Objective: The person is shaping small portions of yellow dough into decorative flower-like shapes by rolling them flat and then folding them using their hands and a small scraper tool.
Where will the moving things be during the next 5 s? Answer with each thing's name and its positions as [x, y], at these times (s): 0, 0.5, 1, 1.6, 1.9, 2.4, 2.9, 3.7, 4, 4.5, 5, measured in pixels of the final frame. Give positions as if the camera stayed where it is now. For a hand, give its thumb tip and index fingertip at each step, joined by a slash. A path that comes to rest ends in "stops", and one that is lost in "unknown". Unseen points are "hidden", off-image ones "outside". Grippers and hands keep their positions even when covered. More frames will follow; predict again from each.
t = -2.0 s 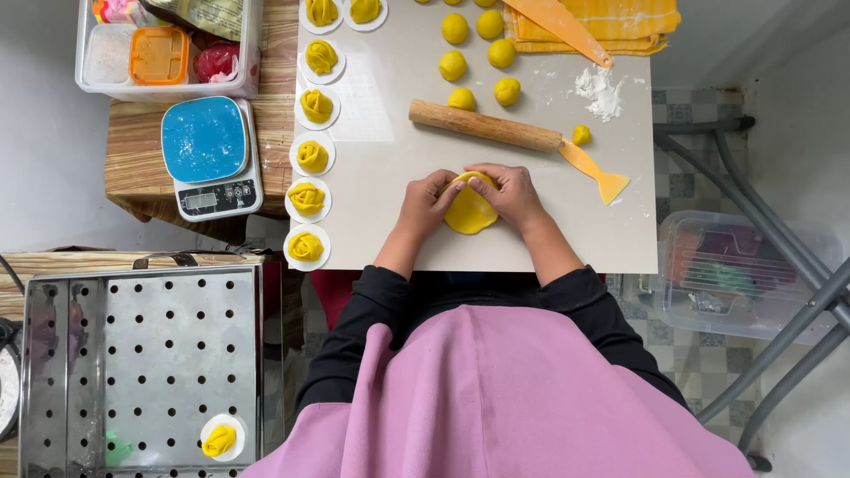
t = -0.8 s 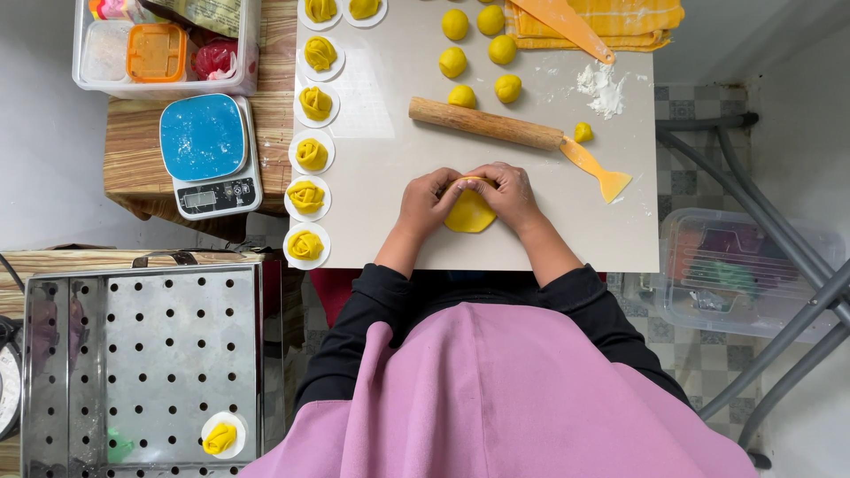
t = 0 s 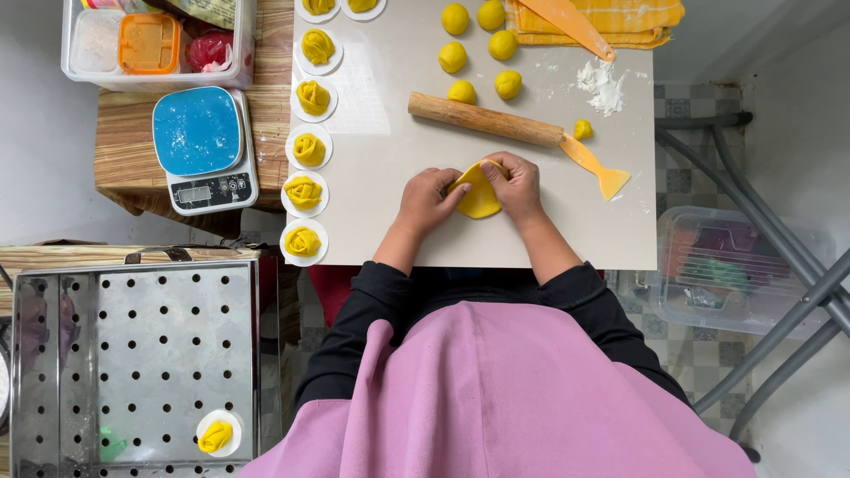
flat yellow dough disc: [478, 191] [462, 206] [465, 206] [469, 197] [469, 197] [473, 188] [475, 187] [470, 198] [474, 180] [462, 194] [463, 191]
left hand: [465, 184]/[464, 183] [457, 175]/[460, 175] [463, 180]/[464, 178] [458, 171]/[460, 174] [458, 168]/[460, 176] [458, 165]/[458, 173] [457, 165]/[458, 171] [452, 164]/[459, 151] [461, 167]/[458, 168] [455, 163]/[454, 170] [450, 161]/[455, 163]
right hand: [482, 161]/[479, 166] [466, 179]/[466, 175] [466, 178]/[465, 178] [470, 166]/[471, 174] [464, 165]/[463, 171] [466, 164]/[465, 153] [469, 160]/[480, 172] [454, 172]/[461, 168] [481, 150]/[484, 141] [464, 164]/[465, 180] [459, 160]/[463, 175]

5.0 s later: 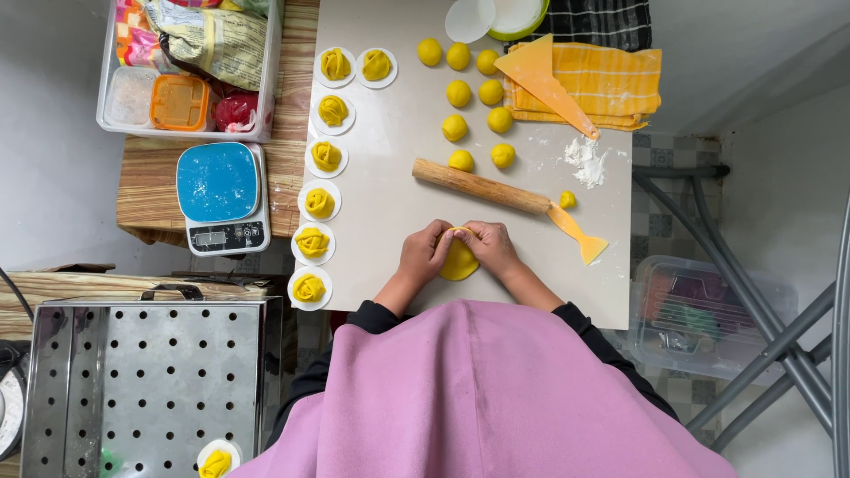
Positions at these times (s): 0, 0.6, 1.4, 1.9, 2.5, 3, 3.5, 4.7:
right hand: [456, 230]/[458, 241] [458, 227]/[458, 229] [459, 227]/[455, 231] [467, 222]/[465, 228] [468, 222]/[467, 227] [467, 220]/[459, 222] [456, 231]/[458, 233] [460, 235]/[461, 238]

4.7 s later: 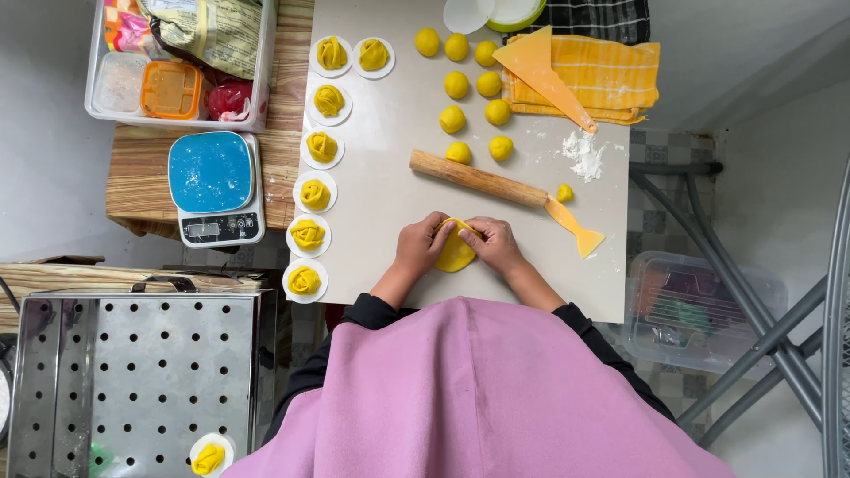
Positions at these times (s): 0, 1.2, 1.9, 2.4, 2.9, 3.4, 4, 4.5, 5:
flat yellow dough disc: [454, 247] [457, 250] [456, 249] [457, 244] [470, 239] [470, 239] [452, 241] stops
left hand: [448, 222]/[450, 224] [457, 231]/[451, 230] [452, 230]/[450, 232] [450, 223]/[442, 210] [485, 259]/[489, 225] [487, 262]/[488, 222] [425, 223]/[422, 186] [389, 222]/[383, 187] [395, 222]/[391, 187]
right hand: [458, 228]/[459, 232] [460, 220]/[459, 227] [460, 218]/[461, 226] [464, 218]/[465, 216] [563, 151]/[583, 127] [543, 156]/[575, 130] [454, 263]/[462, 221] [419, 272]/[413, 225] [445, 292]/[441, 243]

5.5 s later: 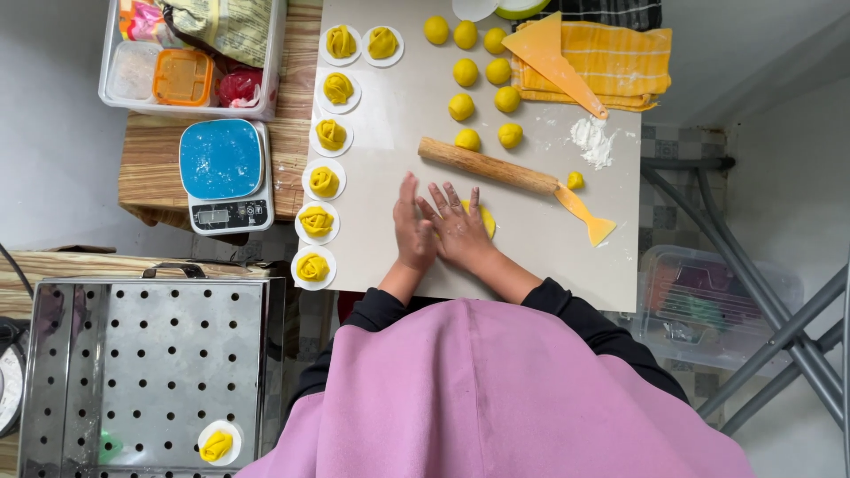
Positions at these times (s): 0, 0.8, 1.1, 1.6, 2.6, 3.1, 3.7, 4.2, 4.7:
flat yellow dough disc: [473, 224] [475, 208] [477, 207] [470, 224] [468, 232] [465, 233] stops
wooden rolling pin: [487, 166] [487, 166] [487, 166] [487, 166] [487, 166] [487, 166] [476, 196] [474, 237] [477, 255]
left hand: [427, 227]/[412, 179] [496, 219]/[485, 175] [497, 220]/[490, 176] [484, 251]/[473, 208] [502, 260]/[480, 206] [500, 264]/[481, 217] [432, 229]/[419, 203] [457, 236]/[436, 206] [449, 282]/[446, 242]
right hand: [427, 233]/[419, 203] [446, 203]/[439, 171] [442, 209]/[437, 175] [454, 226]/[455, 190] [490, 216]/[482, 203] [503, 214]/[496, 202] [488, 215]/[502, 192] [487, 262]/[498, 226] [492, 290]/[501, 261]

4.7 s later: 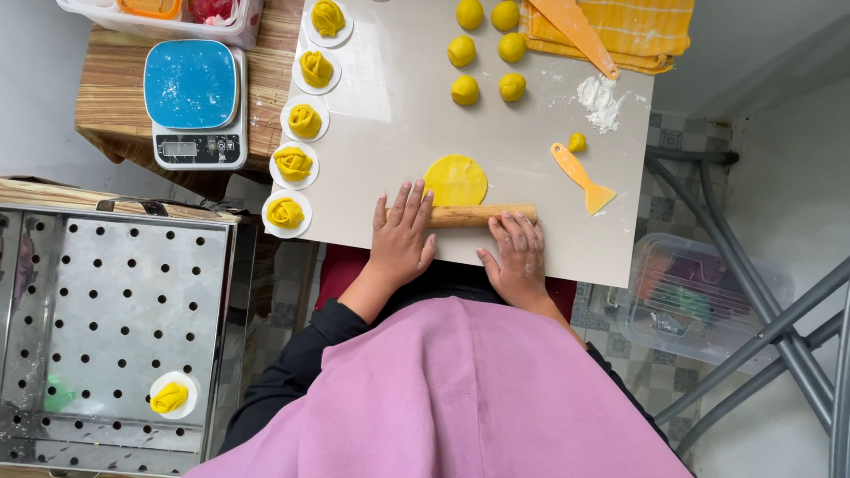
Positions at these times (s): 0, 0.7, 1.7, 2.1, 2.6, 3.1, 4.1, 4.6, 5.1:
flat yellow dough disc: [456, 185] [456, 185] [456, 185] [456, 185] [459, 201] [454, 202] [498, 201] [464, 195] [461, 194]
wooden rolling pin: [465, 215] [465, 187] [459, 146] [460, 174] [462, 194] [465, 182] [548, 172] [537, 160] [481, 182]
left hand: [432, 239]/[432, 195] [451, 181]/[425, 131] [432, 89]/[396, 57] [440, 153]/[409, 116] [454, 228]/[447, 178] [448, 175]/[455, 166] [491, 171]/[499, 163] [463, 220]/[444, 181] [442, 174]/[431, 136]
right hand: [478, 253]/[491, 222] [489, 159]/[496, 129] [477, 93]/[510, 42] [486, 150]/[508, 106] [493, 197]/[510, 164] [474, 198]/[501, 153] [559, 172]/[585, 166] [541, 180]/[569, 164] [484, 196]/[508, 168]

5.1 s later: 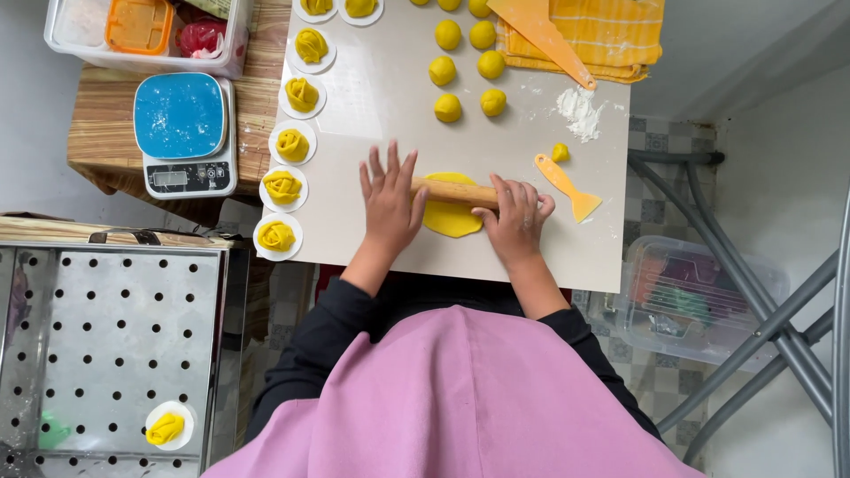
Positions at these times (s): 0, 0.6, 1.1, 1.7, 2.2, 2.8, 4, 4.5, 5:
wooden rolling pin: [467, 194] [452, 217] [451, 221] [463, 183] [457, 193] [443, 225] [449, 223] [446, 227] [460, 204]
left hand: [428, 188]/[415, 152] [426, 208]/[414, 175] [427, 218]/[412, 184] [448, 144]/[421, 103] [443, 168]/[417, 126] [416, 229]/[400, 191] [414, 198]/[406, 191] [405, 208]/[394, 183] [416, 211]/[398, 173]
right hand: [471, 207]/[493, 179] [467, 261]/[485, 222] [466, 242]/[484, 206] [491, 159]/[513, 130] [483, 180]/[503, 154] [456, 269]/[481, 225] [481, 264]/[492, 235] [478, 270]/[492, 237] [447, 239]/[453, 202]

